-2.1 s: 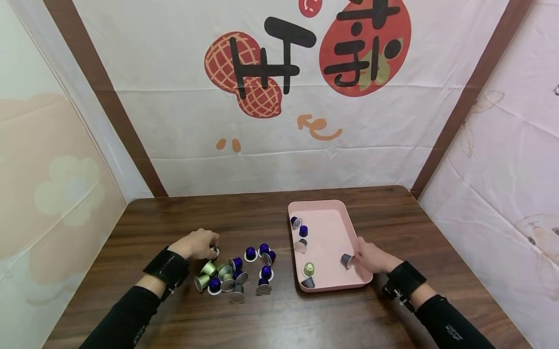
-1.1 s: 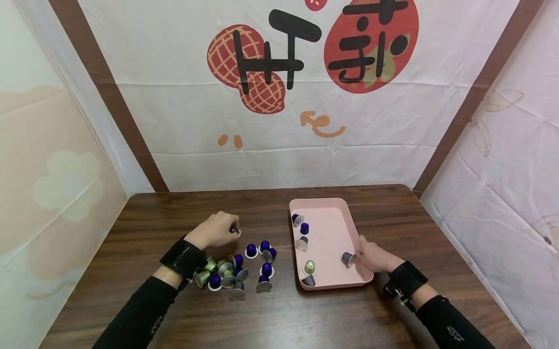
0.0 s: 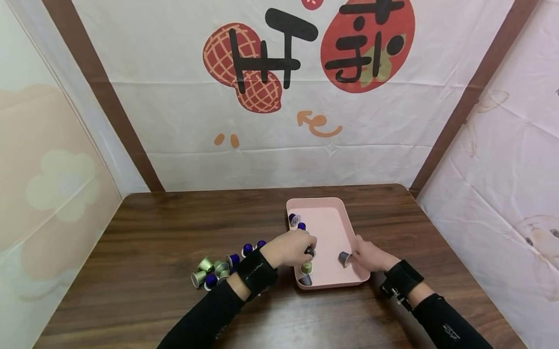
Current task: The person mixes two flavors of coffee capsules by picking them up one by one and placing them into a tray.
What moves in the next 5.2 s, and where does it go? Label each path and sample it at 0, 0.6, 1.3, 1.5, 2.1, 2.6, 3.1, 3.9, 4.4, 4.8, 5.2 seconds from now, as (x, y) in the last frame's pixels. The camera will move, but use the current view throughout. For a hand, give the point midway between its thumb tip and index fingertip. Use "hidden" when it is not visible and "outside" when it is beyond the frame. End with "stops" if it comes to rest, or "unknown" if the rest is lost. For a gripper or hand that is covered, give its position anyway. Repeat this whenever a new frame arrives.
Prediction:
gray coffee capsule: (310, 252) (331, 273) stops
blue coffee capsule: (247, 250) (247, 250) (247, 250) (247, 250) (249, 252) (248, 250) (246, 245) (272, 232) (299, 241) (312, 247) (315, 256)
left hand: (300, 255) (316, 264) (278, 250) (260, 243) (240, 249) (236, 246) (234, 241) (261, 233) (291, 244) (302, 251) (308, 251)

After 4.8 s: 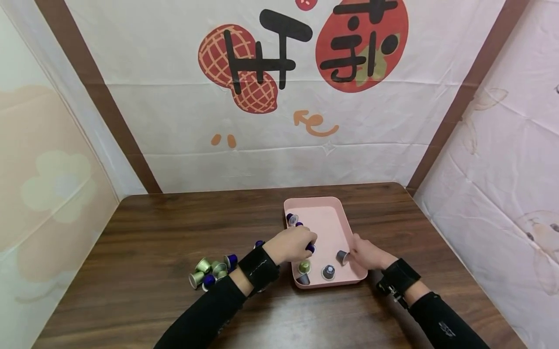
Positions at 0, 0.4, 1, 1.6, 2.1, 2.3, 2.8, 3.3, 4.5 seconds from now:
blue coffee capsule: (310, 247) (314, 256) (316, 261) stops
blue coffee capsule: (259, 244) (259, 244) (259, 244) (259, 244) (262, 246) (263, 247) (262, 245) (276, 234) (324, 247)
left hand: (300, 251) (306, 250) (267, 235) (248, 244) (249, 249) (250, 250) (251, 248) (267, 236) (313, 246)

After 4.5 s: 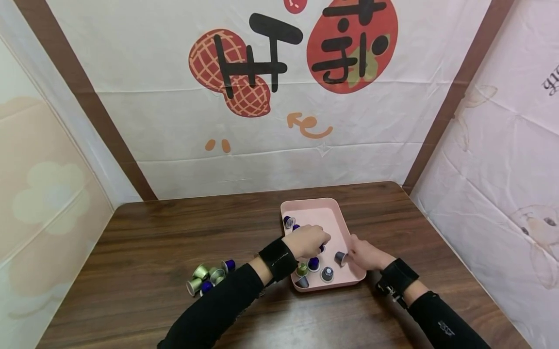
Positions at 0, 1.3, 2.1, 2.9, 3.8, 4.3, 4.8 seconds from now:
blue coffee capsule: (262, 258) (262, 258) (267, 261) (267, 256) (299, 237) (309, 243) (303, 255)
left hand: (310, 248) (258, 248) (256, 259) (257, 255) (288, 239) (301, 245) (292, 238)

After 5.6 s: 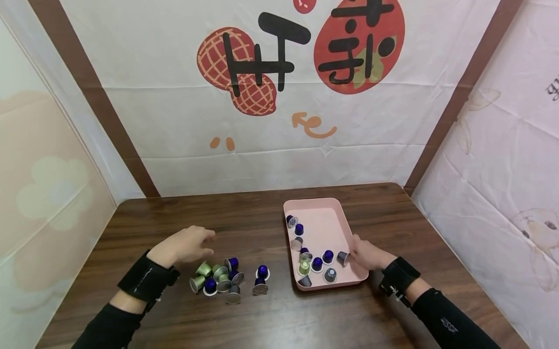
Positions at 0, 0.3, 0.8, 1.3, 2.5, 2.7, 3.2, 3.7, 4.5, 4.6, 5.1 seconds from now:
green coffee capsule: (204, 269) (204, 269) (207, 264) (207, 260) (264, 228) (281, 229) (303, 234) (318, 237) (317, 252) stops
left hand: (205, 246) (200, 260) (200, 267) (201, 259) (257, 231) (272, 233) (293, 238) (309, 240) (285, 237) (275, 238) (230, 245)

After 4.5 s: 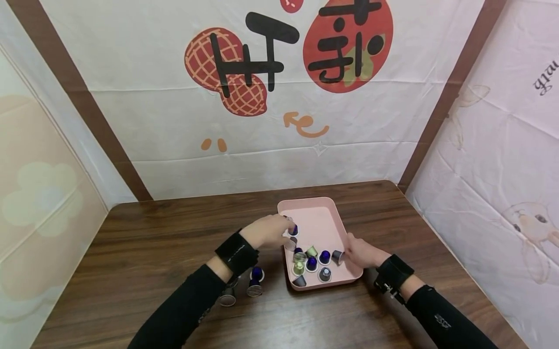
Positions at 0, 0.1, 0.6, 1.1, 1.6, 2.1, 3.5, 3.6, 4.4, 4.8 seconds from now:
green coffee capsule: (190, 287) (190, 287) (190, 287) (190, 287) (191, 275) (191, 269) (222, 238) (232, 235) (286, 229) (300, 230)
left hand: (278, 238) (268, 239) (222, 247) (188, 276) (187, 277) (185, 273) (217, 241) (226, 238) (278, 232) (291, 233)

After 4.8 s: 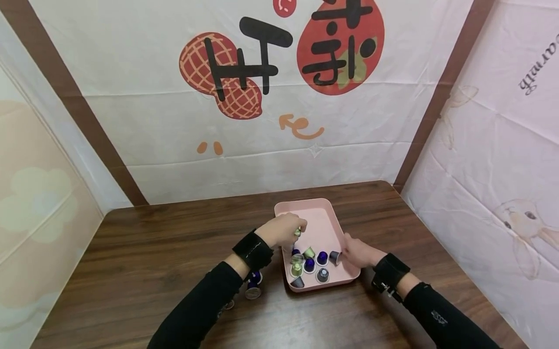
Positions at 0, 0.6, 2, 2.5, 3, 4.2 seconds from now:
green coffee capsule: (297, 232) (307, 233) (299, 244) stops
blue coffee capsule: (201, 293) (201, 293) (201, 293) (201, 293) (197, 295) (204, 258)
left hand: (289, 235) (298, 234) (204, 267) (196, 285) (195, 287) (197, 261)

